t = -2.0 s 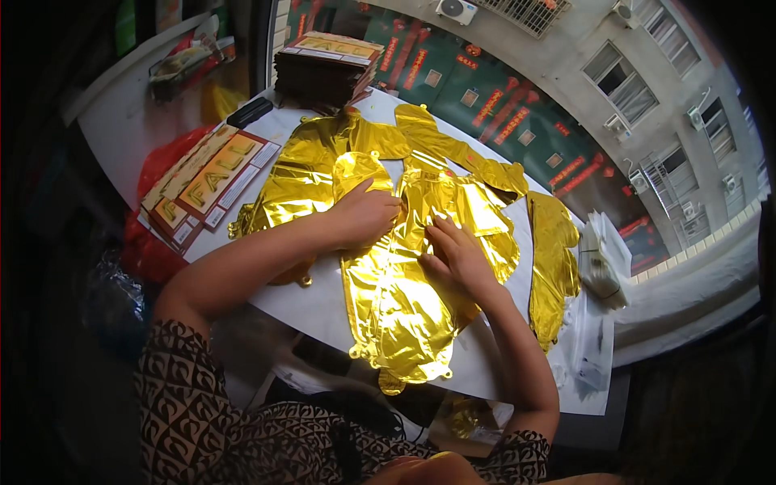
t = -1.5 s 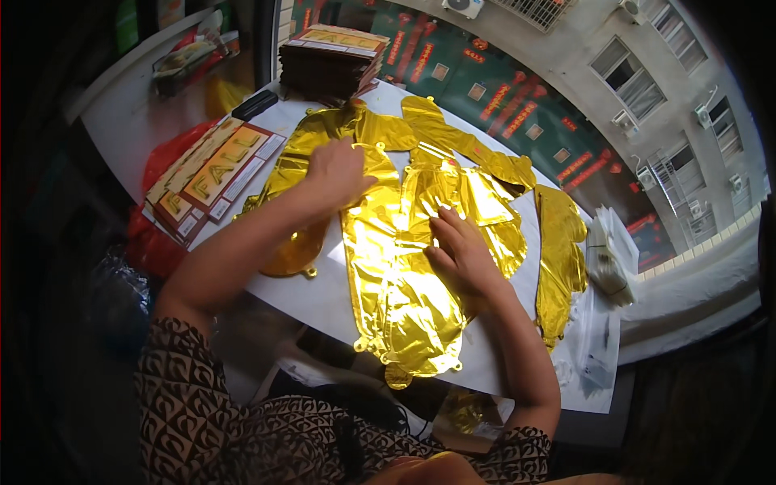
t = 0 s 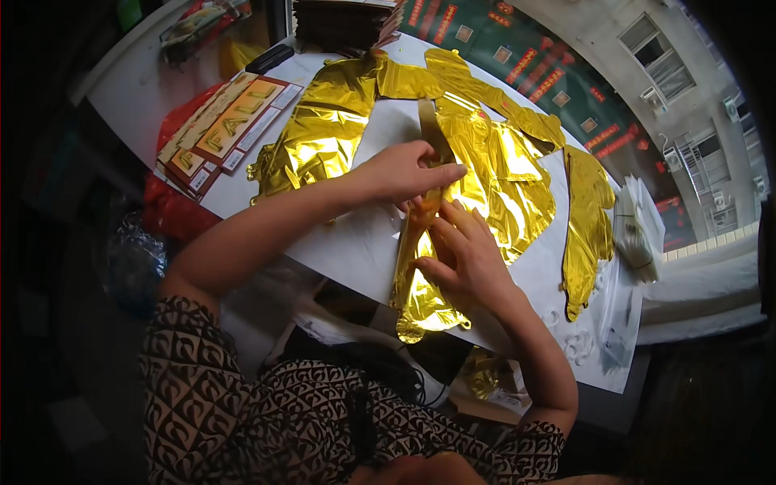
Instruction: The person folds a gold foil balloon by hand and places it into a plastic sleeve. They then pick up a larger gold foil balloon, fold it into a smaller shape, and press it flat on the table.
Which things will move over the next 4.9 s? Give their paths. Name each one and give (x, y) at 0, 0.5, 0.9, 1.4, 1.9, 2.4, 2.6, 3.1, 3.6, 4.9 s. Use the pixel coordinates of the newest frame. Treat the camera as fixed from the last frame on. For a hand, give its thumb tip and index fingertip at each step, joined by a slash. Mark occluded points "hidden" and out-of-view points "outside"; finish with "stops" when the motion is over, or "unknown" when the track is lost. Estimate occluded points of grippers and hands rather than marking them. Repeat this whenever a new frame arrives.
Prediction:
gold foil letter balloon: (458, 204) (467, 208) (459, 223) (460, 226) (462, 229) (463, 216) (468, 210) (468, 209) (471, 214) (476, 212)
left hand: (453, 172)/(434, 165) (428, 199)/(439, 184) (426, 226)/(440, 203) (427, 232)/(447, 208) (438, 221)/(456, 197) (434, 223)/(454, 194) (438, 208)/(451, 178) (442, 197)/(455, 166) (456, 196)/(464, 163) (462, 203)/(476, 177)
right hand: (423, 261)/(434, 217) (412, 271)/(424, 224) (397, 330)/(391, 293) (396, 326)/(383, 300) (408, 308)/(395, 285) (397, 317)/(392, 280) (397, 318)/(395, 282) (400, 314)/(397, 282) (402, 314)/(396, 283) (554, 183)/(565, 186)

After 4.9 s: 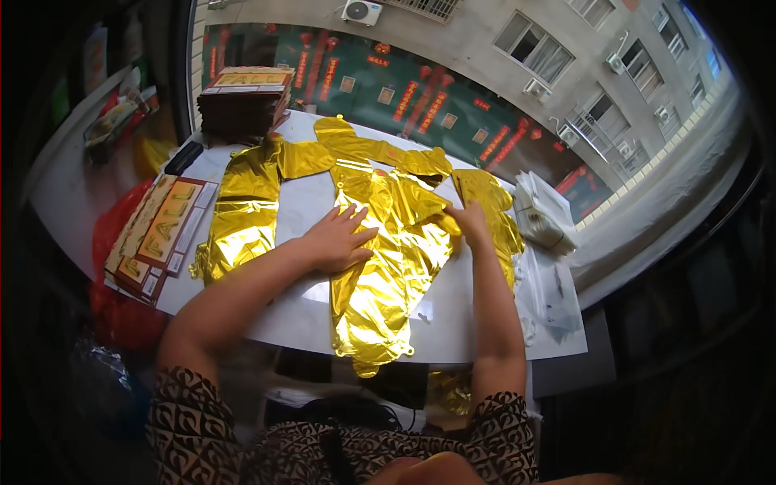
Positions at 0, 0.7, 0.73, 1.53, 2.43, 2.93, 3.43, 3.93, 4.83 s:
gold foil letter balloon: (386, 257) (379, 264) (380, 265) (374, 269) (370, 273) (369, 273) (371, 273) (371, 277) (363, 281)
right hand: (445, 208)/(457, 206) (447, 199)/(458, 212) (445, 197)/(456, 214) (428, 216)/(443, 219) (421, 199)/(426, 196) (404, 185)/(412, 187) (404, 215)/(403, 200) (380, 220)/(381, 201) (383, 268)/(389, 235)

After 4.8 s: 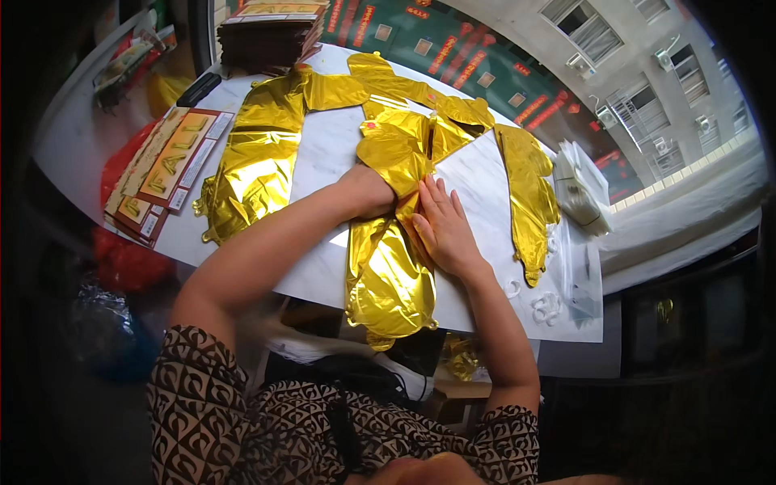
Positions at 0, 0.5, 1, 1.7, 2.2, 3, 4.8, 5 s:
left hand: (413, 192)/(417, 174) (407, 190)/(415, 173) (400, 182)/(410, 165) (400, 171)/(409, 155) (326, 89)/(325, 63) (353, 299)/(366, 243) (346, 273)/(356, 246) (352, 274)/(362, 246)
right hand: (415, 216)/(426, 180) (394, 230)/(402, 183) (392, 233)/(396, 186) (392, 232)/(391, 191) (391, 234)/(384, 199) (390, 233)/(385, 198) (420, 314)/(416, 283) (433, 284)/(439, 247)

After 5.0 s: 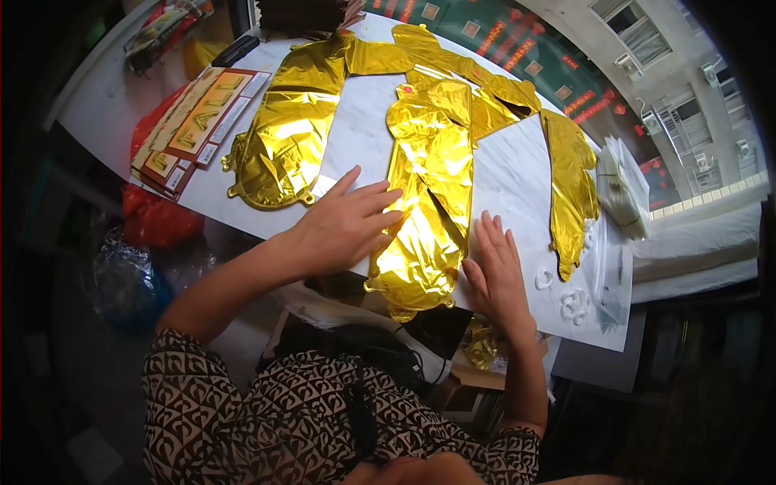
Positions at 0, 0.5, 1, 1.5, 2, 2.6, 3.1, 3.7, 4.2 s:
gold foil letter balloon: (426, 196) (425, 197) (422, 194) (421, 183) (423, 181) (420, 186) (417, 186) stops
left hand: (381, 242)/(394, 215) (395, 239)/(411, 210) (433, 228)/(452, 191) (435, 235)/(448, 193) (437, 234)/(450, 194) (437, 235)/(449, 195) (437, 226)/(446, 189) (399, 111)/(381, 110) (422, 90)/(394, 95)
right hand: (464, 263)/(474, 225) (452, 266)/(454, 228) (465, 233)/(464, 197) (451, 175)/(456, 144) (447, 143)/(451, 117) (437, 138)/(443, 114) (425, 136)/(440, 106) unknown

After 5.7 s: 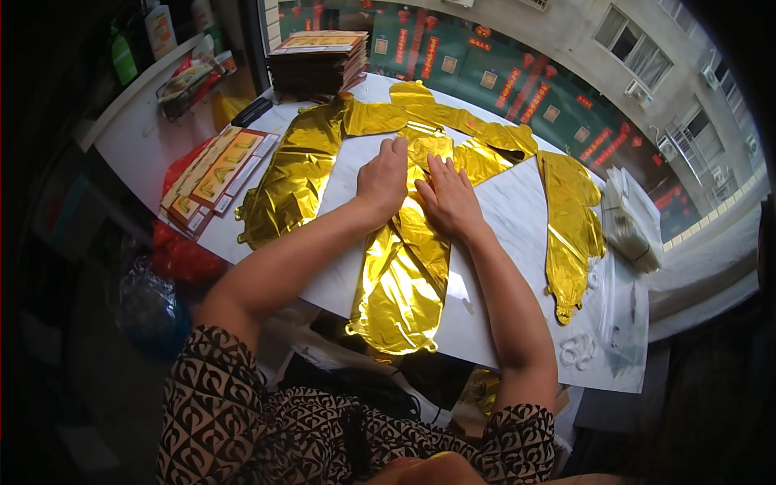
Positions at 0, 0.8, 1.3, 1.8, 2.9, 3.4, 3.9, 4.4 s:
left hand: (404, 173)/(397, 152) (414, 197)/(412, 190) (404, 210)/(410, 192) (399, 223)/(398, 210) (399, 140)/(401, 147) (402, 142)/(401, 148) (432, 134)/(427, 148) (411, 137)/(400, 123)

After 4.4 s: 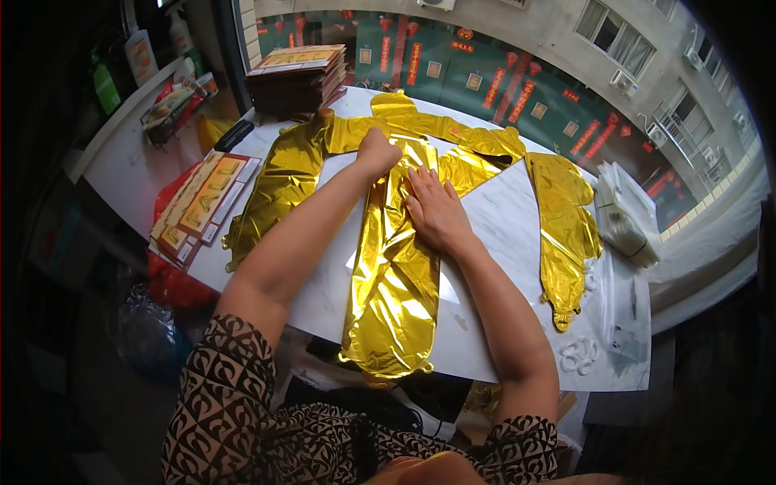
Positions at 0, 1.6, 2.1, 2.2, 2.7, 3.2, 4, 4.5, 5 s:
left hand: (395, 150)/(383, 136) (401, 189)/(405, 167) (396, 183)/(403, 164) (393, 188)/(401, 175) (386, 202)/(400, 183) (394, 206)/(404, 185) (399, 206)/(408, 187) (394, 201)/(407, 190) (394, 202)/(410, 193)
right hand: (410, 199)/(412, 169) (406, 206)/(408, 180) (404, 207)/(405, 182) (403, 207)/(405, 181) (400, 207)/(406, 180) (446, 184)/(438, 163) (439, 270)/(416, 246) (441, 297)/(414, 255) (438, 310)/(423, 270)

